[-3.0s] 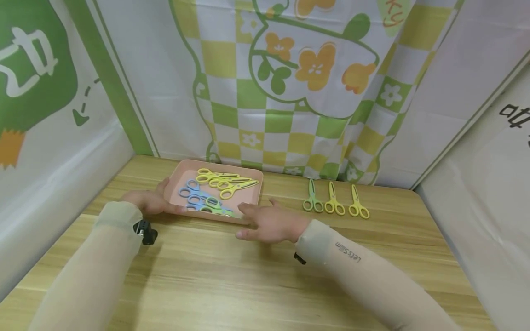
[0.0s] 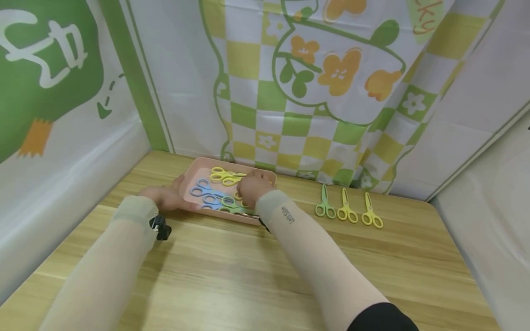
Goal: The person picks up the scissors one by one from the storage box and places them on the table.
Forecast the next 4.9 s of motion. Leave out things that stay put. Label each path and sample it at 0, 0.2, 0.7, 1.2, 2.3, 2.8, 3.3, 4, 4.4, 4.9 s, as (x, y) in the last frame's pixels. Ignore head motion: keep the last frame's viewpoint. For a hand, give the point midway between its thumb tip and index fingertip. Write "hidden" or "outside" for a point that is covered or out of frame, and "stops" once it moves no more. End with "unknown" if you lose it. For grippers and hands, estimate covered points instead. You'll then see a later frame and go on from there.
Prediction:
yellow scissors: (238, 195) (239, 197) (240, 200) (240, 199) (293, 220) (310, 256) (320, 259) (325, 257) (352, 264) (398, 262)
right hand: (237, 198) (239, 200) (234, 201) (234, 203) (288, 217) (305, 253) (316, 259) (328, 264) (353, 274) (396, 270)

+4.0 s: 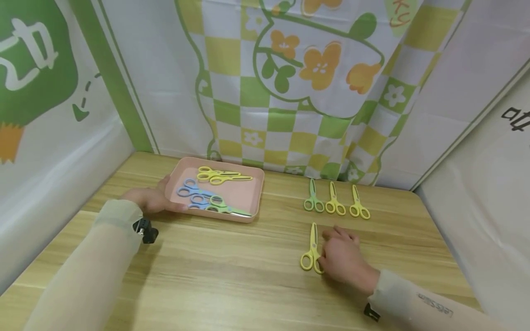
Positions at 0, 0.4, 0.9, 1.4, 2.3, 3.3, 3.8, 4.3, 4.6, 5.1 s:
yellow scissors: (313, 251) (339, 257) (384, 252) (397, 232) (383, 207) stops
right hand: (316, 258) (341, 266) (383, 260) (396, 237) (381, 214) (380, 213) (381, 212) (369, 195) (318, 178) (233, 195)

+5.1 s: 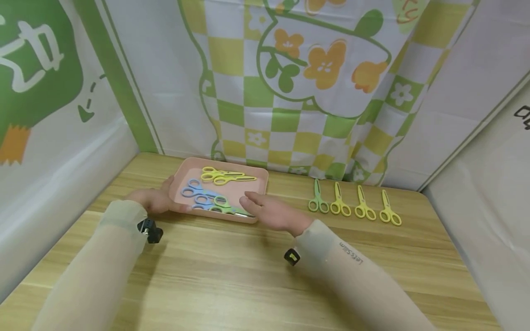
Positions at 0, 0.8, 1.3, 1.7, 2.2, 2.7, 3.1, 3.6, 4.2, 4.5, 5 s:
green scissors: (229, 210) (220, 202) (223, 200) (218, 202) (228, 205) (235, 203) (245, 196) (253, 202) (278, 212) (296, 218) (340, 220)
right hand: (237, 195) (220, 194) (227, 199) (224, 203) (233, 204) (241, 202) (249, 203) (258, 210) (283, 223) (300, 227) (340, 230)

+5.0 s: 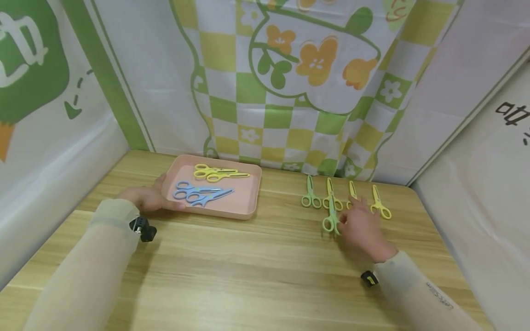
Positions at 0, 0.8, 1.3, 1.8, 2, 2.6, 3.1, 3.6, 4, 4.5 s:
green scissors: (332, 215) (409, 210) (407, 212) (404, 208) stops
right hand: (332, 225) (404, 220) (407, 219) (394, 213) (392, 213) (399, 204) (323, 186) (220, 195) (196, 205) (200, 204)

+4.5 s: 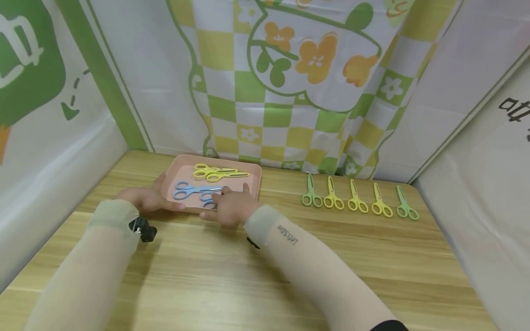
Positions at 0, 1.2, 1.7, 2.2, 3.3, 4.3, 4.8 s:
blue scissors: (212, 199) (228, 200) (230, 197) (241, 201) (302, 243) (311, 232) (309, 232)
right hand: (199, 204) (233, 198) (236, 198) (246, 209) (308, 248) (316, 238) (315, 238)

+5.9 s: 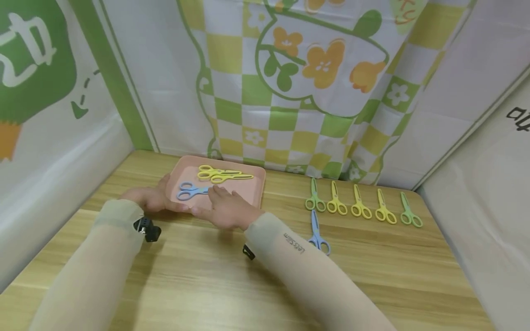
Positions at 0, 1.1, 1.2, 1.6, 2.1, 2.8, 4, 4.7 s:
blue scissors: (198, 191) (226, 197) (234, 190) (230, 200) (231, 200) (250, 208) (344, 240) (346, 244)
right hand: (197, 197) (207, 199) (211, 199) (234, 201) (237, 201) (260, 216) (349, 249) (350, 252)

